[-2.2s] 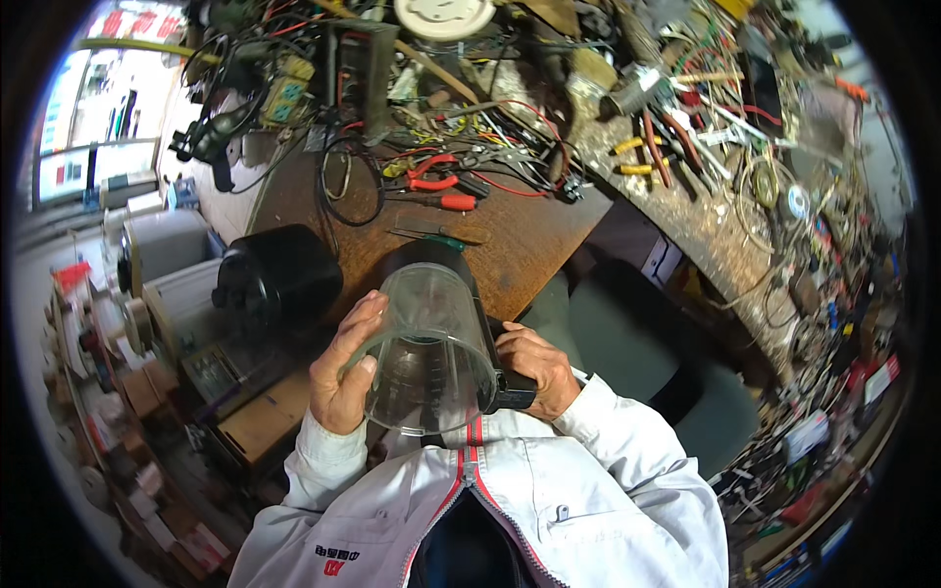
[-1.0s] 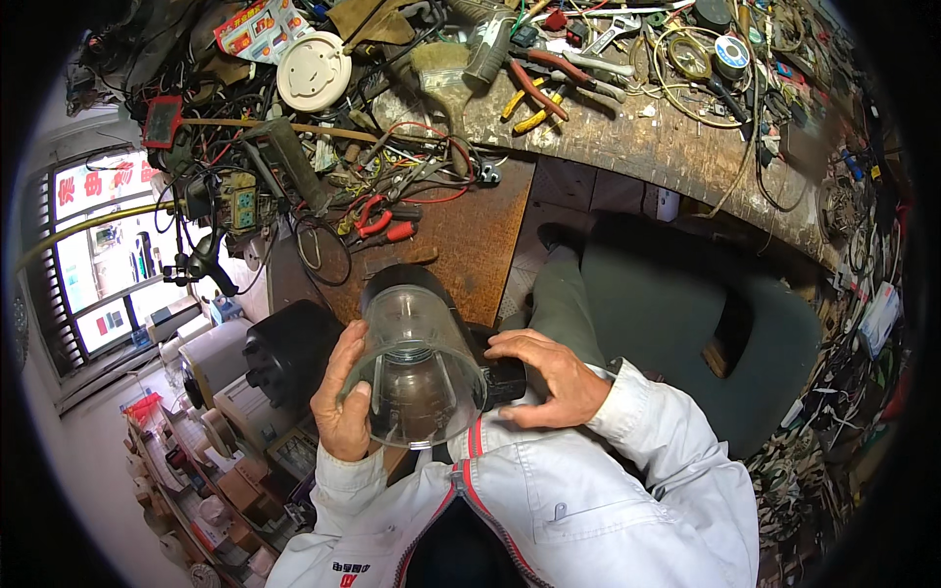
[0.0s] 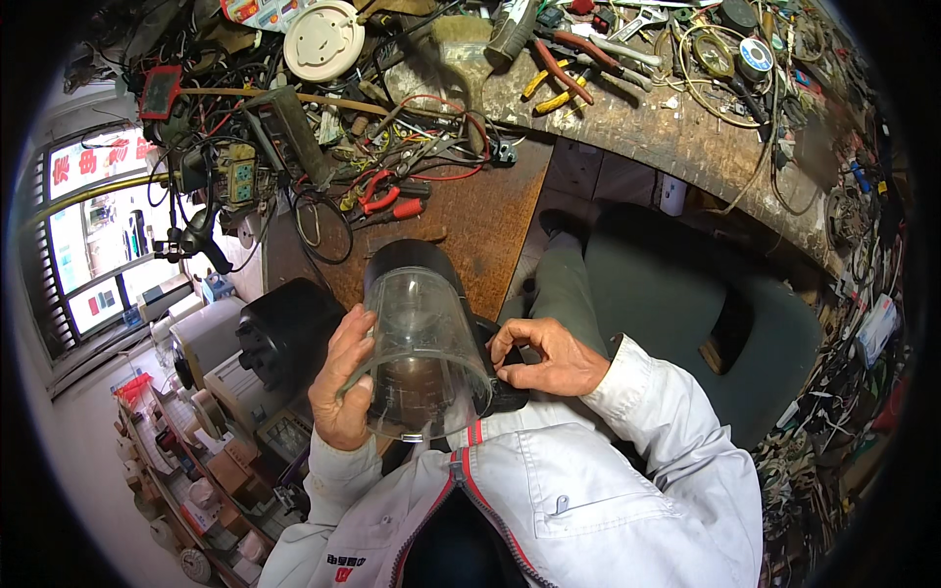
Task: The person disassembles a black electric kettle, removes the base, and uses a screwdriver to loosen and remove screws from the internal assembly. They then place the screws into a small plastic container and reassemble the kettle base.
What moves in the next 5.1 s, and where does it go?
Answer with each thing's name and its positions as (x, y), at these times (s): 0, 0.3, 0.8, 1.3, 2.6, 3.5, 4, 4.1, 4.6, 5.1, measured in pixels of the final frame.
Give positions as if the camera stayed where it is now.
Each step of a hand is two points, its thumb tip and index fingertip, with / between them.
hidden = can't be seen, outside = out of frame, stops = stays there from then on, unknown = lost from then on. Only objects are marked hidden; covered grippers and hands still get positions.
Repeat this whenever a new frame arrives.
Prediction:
clear kettle jug with black base and handle: (423, 341) (422, 341) (410, 342) (432, 339) (243, 475) (211, 502) (220, 475) (222, 450) (358, 318) (394, 326)
left hand: (364, 386)/(372, 340) (365, 384)/(370, 336) (364, 380)/(357, 337) (380, 390)/(365, 345) (264, 533)/(248, 492) (255, 522)/(215, 519) (284, 511)/(225, 489) (300, 498)/(234, 468) (397, 378)/(307, 351) (410, 351)/(378, 338)
right hand: (502, 376)/(499, 363) (504, 372)/(501, 364) (489, 343)/(492, 336) (503, 331)/(493, 329) (242, 436)/(239, 435) (201, 466)/(190, 473) (222, 444)/(203, 454) (244, 428)/(221, 438) (400, 302)/(370, 297) (420, 285)/(403, 279)

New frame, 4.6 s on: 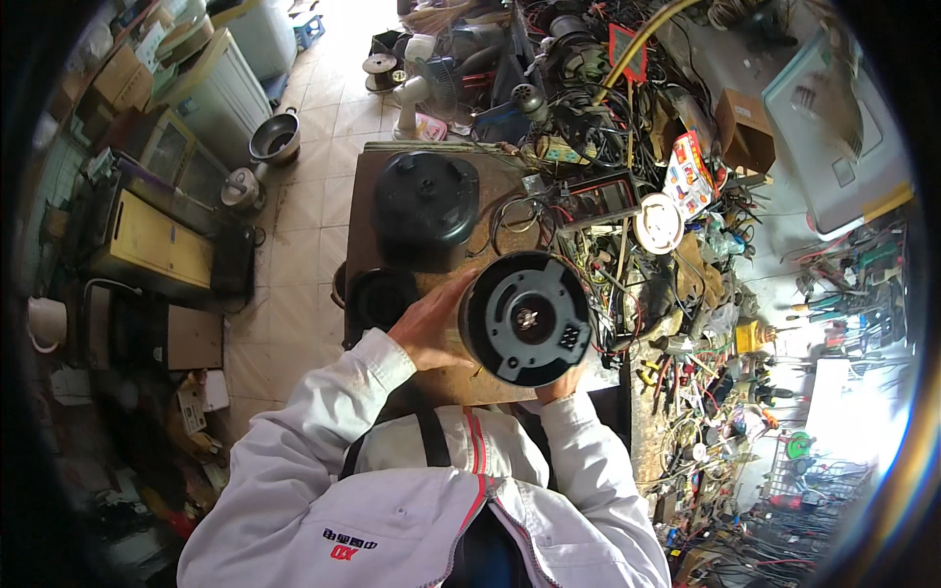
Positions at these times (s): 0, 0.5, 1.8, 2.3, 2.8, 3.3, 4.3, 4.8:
clear kettle jug with black base and handle: (525, 319) (466, 324) (492, 320) (490, 323) (492, 320) (482, 323) (451, 323) (464, 328)
left hand: (470, 363)/(474, 269) (449, 346)/(442, 308) (443, 311)/(436, 283) (438, 313)/(439, 286) (441, 309)/(445, 283) (431, 307)/(434, 284) (400, 301)/(404, 291) (419, 318)/(419, 292)
right hand: (535, 344)/(541, 323) (512, 337)/(516, 323) (547, 367)/(552, 357) (545, 346)/(553, 328) (545, 344)/(553, 321) (537, 342)/(548, 326) stops

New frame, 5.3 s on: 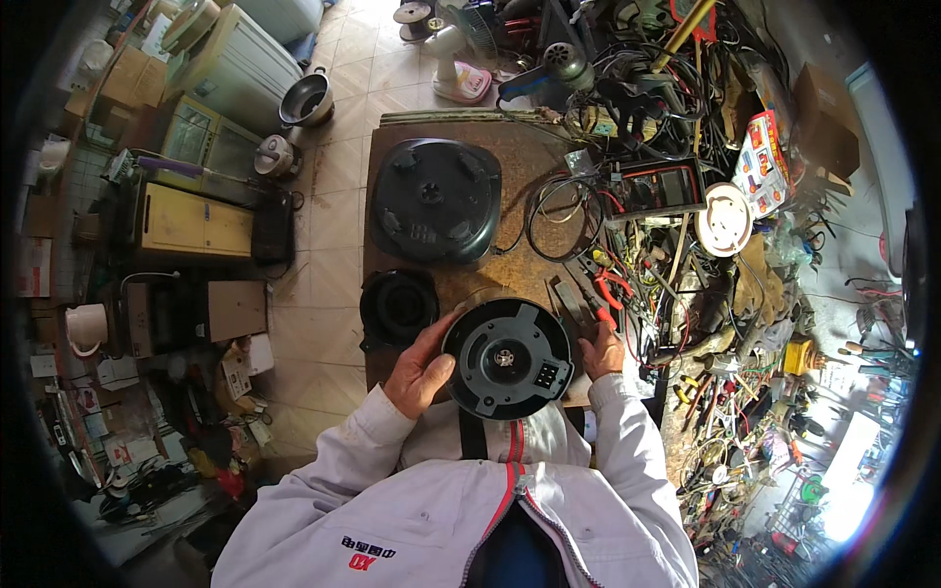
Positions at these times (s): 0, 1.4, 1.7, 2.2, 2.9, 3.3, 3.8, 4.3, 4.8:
clear kettle jug with black base and handle: (506, 353) (505, 355) (508, 356) (488, 349) (466, 335) (463, 337) (463, 338) (462, 338) (485, 351)
left hand: (449, 357)/(456, 313) (455, 380)/(465, 314) (450, 370)/(460, 312) (444, 329)/(452, 308) (404, 312)/(419, 295) (400, 311)/(426, 308) (403, 312)/(425, 306) (405, 315)/(424, 308) (435, 325)/(458, 315)
right hand: (580, 341)/(596, 326) (587, 343)/(604, 327) (583, 342)/(601, 324) (570, 335)/(587, 323) (564, 333)/(582, 319) (522, 418)/(558, 350) (505, 425)/(539, 359) (504, 431)/(540, 367) (511, 427)/(549, 367)

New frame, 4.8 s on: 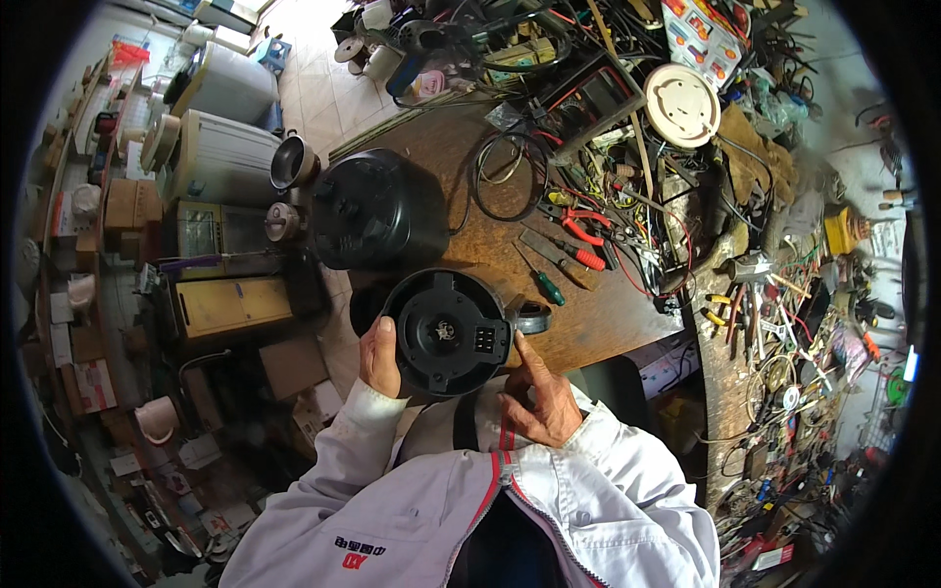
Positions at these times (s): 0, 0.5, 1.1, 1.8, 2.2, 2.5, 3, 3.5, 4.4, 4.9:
clear kettle jug with black base and handle: (448, 331) (458, 329) (472, 327) (462, 329) (450, 330) (454, 330) (460, 325) (463, 325) (455, 326) (450, 328)
red-handled screwdriver: (579, 254) (579, 254) (579, 254) (579, 254) (579, 254) (579, 254) (589, 245) (504, 306) (426, 313) (376, 315)
left hand: (383, 318)/(417, 304) (388, 320)/(422, 291) (407, 319)/(432, 291) (413, 331)/(421, 291) (422, 312)/(413, 274) (409, 305)/(407, 277) (403, 298)/(415, 281) (415, 294)/(429, 276) stops
right hand: (505, 402)/(523, 330) (517, 392)/(534, 323) (523, 379)/(536, 326) (520, 381)/(533, 341) (563, 350)/(570, 330) (598, 278)/(599, 254) (600, 254)/(606, 236) (530, 308)/(540, 264) (452, 319)/(441, 298) (400, 311)/(450, 339)

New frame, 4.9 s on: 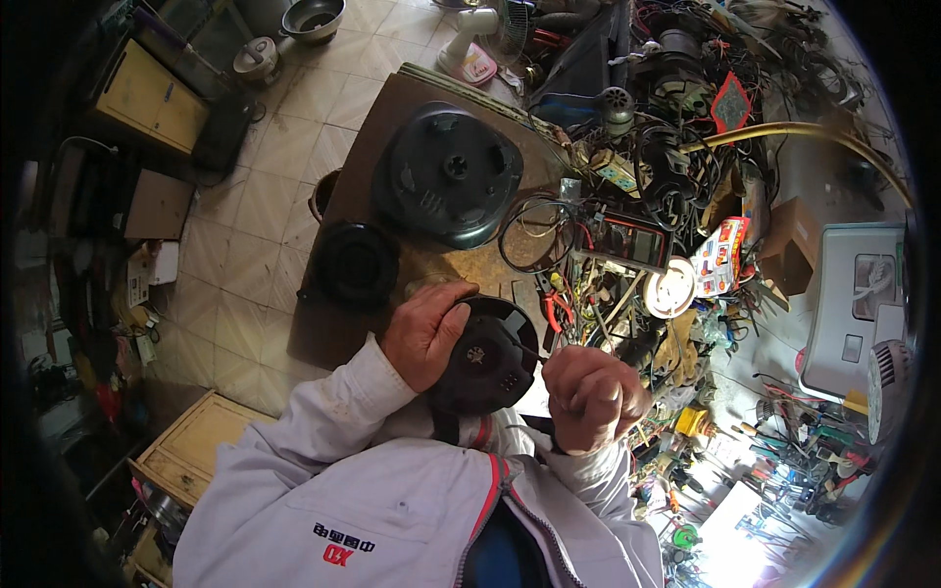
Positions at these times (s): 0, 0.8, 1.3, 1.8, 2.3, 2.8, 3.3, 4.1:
red-handled screwdriver: (547, 362) (569, 367) (560, 367) (562, 370) (562, 375) (563, 368) stops
right hand: (605, 387)/(574, 403) (568, 385)/(584, 379) (570, 386)/(580, 377) (566, 381)/(584, 373) (560, 387)/(571, 375) (579, 386)/(584, 372) stops

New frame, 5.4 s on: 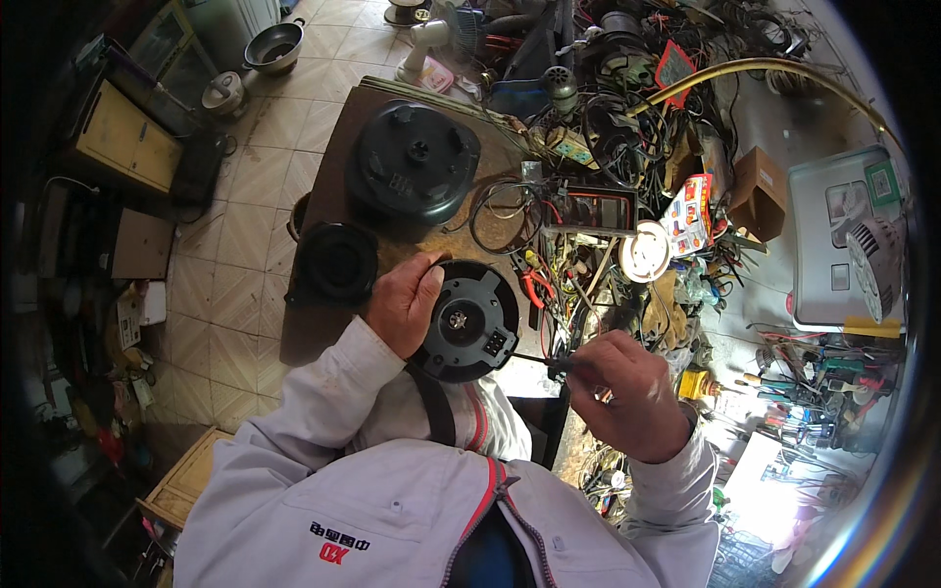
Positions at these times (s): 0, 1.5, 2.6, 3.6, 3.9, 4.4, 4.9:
red-handled screwdriver: (569, 366) (531, 366) (550, 371) (543, 368) (557, 373) stops
right hand: (578, 379)/(576, 364) (568, 396)/(565, 379) (550, 391)/(562, 383) (562, 392)/(568, 379) (565, 391)/(583, 388) (559, 381)/(581, 379) (558, 396)/(570, 390)

